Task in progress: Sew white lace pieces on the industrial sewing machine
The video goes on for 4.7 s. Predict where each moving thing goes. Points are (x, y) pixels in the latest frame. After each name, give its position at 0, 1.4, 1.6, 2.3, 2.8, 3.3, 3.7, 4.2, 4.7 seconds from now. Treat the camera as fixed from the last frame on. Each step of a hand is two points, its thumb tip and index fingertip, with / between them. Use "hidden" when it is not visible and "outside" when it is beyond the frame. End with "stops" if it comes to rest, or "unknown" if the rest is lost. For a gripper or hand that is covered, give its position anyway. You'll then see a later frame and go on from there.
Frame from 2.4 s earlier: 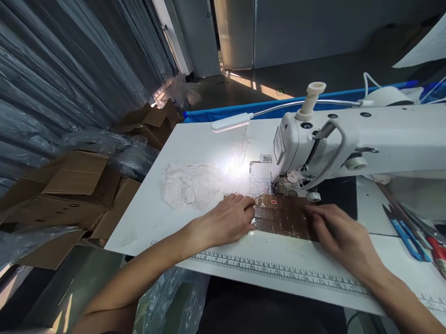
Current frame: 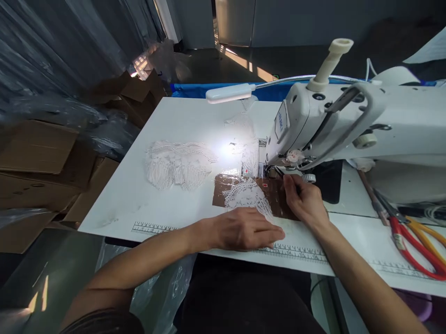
white lace piece: (246, 198) (253, 201) (246, 214) (249, 217) (247, 211) stops
blue thread snips: (281, 174) (277, 187) (300, 192) (373, 208) stops
left hand: (270, 237)/(277, 234) (255, 204)/(245, 197) (247, 171)/(244, 170) (237, 180)/(244, 185) (267, 177)/(261, 175) (253, 172)/(258, 173) (254, 171)/(258, 173) stops
right hand: (284, 178)/(282, 189) (268, 186)/(275, 198) (337, 197)/(340, 205) (283, 180)/(282, 174) (272, 178)/(276, 175) (272, 178)/(273, 178) (273, 177)/(275, 177) (273, 177)/(274, 178) (272, 174)/(275, 169)

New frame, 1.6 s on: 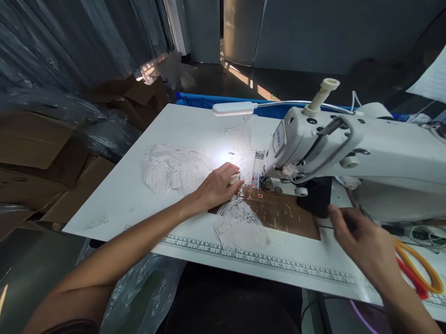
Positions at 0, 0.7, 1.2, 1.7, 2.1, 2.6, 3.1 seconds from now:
blue thread snips: (293, 205) (359, 225) stops
left hand: (245, 181)/(242, 180) (234, 189)/(241, 195) (263, 188)/(257, 186) (249, 182)/(255, 184) (251, 181)/(254, 183) stops
right hand: (327, 212)/(330, 220) (278, 192)/(277, 187) (268, 190)/(271, 187) (268, 189)/(268, 190) (268, 189)/(271, 189) (268, 189)/(269, 189) (268, 186)/(270, 181)

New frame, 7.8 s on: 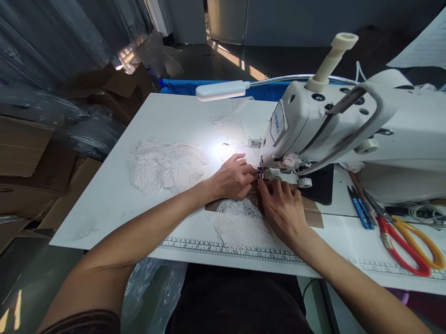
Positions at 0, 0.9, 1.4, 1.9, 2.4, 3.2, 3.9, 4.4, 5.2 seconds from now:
white lace piece: (240, 219) (251, 209) (245, 203) (238, 207) (243, 194) (246, 197) stops
left hand: (249, 182)/(256, 183) (258, 221)/(248, 197) (263, 212)/(257, 191) (249, 196)/(255, 198) (254, 194)/(253, 182) (254, 200)/(254, 188) (255, 200)/(256, 188) (255, 200)/(255, 188) (258, 205)/(255, 190)

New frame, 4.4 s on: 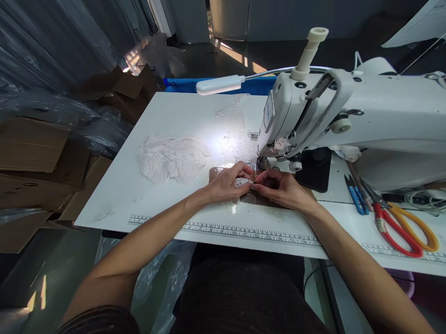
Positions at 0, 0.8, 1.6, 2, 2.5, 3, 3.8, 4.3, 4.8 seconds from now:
white lace piece: (243, 183) (243, 185) (244, 190) (235, 198) (245, 201) (248, 192) (248, 206) (246, 201) (242, 200)
left hand: (252, 187)/(253, 176) (255, 190)/(252, 178) (258, 189)/(257, 182) (239, 200)/(236, 205) (260, 192)/(253, 194) (251, 177)/(245, 184) (260, 193)/(256, 195) (251, 202)/(257, 192) (238, 199)/(237, 197)
right hand: (254, 188)/(256, 186) (260, 180)/(257, 183) (261, 182)/(260, 185) (273, 211)/(269, 211) (256, 199)/(251, 186) (256, 185)/(259, 191) (259, 186)/(259, 190) (276, 199)/(276, 202) (275, 173)/(271, 180)

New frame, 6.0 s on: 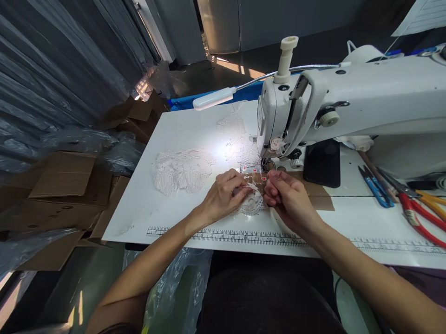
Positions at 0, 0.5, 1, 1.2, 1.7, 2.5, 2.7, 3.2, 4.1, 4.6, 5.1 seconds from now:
white lace piece: (252, 199) (256, 207) (254, 210) (250, 208) (240, 203) (242, 191) (241, 190) (240, 189) (242, 198) (245, 197) (238, 179)
left hand: (252, 190)/(247, 193) (246, 194)/(247, 197) (257, 202)/(254, 207) (252, 201)/(247, 204) (236, 192)/(235, 195) (240, 189)/(234, 180) (242, 192)/(233, 177) (234, 189)/(233, 188) (239, 183)/(236, 184) (242, 177)/(241, 180) (233, 181)/(233, 185)
right hand: (267, 171)/(271, 181) (281, 179)/(282, 187) (273, 183)/(277, 187) (275, 190)/(277, 193) (262, 203)/(264, 209) (281, 192)/(277, 193) (275, 197)/(273, 194) (237, 202)/(233, 177) (234, 190)/(237, 190) (238, 183)/(242, 186) (250, 182)/(247, 184)

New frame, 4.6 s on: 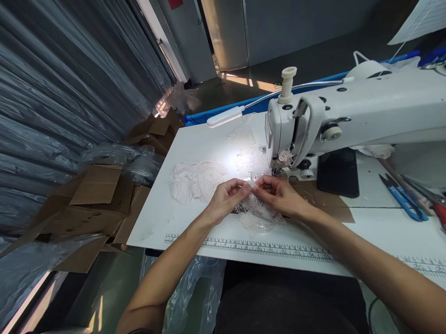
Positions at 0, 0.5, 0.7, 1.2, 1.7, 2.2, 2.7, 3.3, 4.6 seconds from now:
white lace piece: (256, 206) (249, 188) (251, 199) (261, 199) (263, 198) (253, 189) (254, 199) (263, 229) (268, 232)
scissors with red and yellow handles: (437, 207) (437, 207) (437, 207) (437, 207) (437, 207) (437, 207) outside outside (319, 305)
left hand: (253, 186)/(252, 189) (245, 191)/(244, 194) (263, 232)/(264, 221) (262, 204)/(264, 186) (260, 203)/(268, 187) (271, 224)/(277, 209) (269, 228)/(270, 222) (297, 267)/(300, 267) (302, 285)/(302, 282)
right hand: (249, 192)/(253, 195) (261, 192)/(258, 193) (280, 193)/(271, 189) (305, 233)/(300, 234) (280, 226)/(270, 216) (300, 205)/(296, 205) (442, 210)/outside outside (303, 296)/(314, 313)

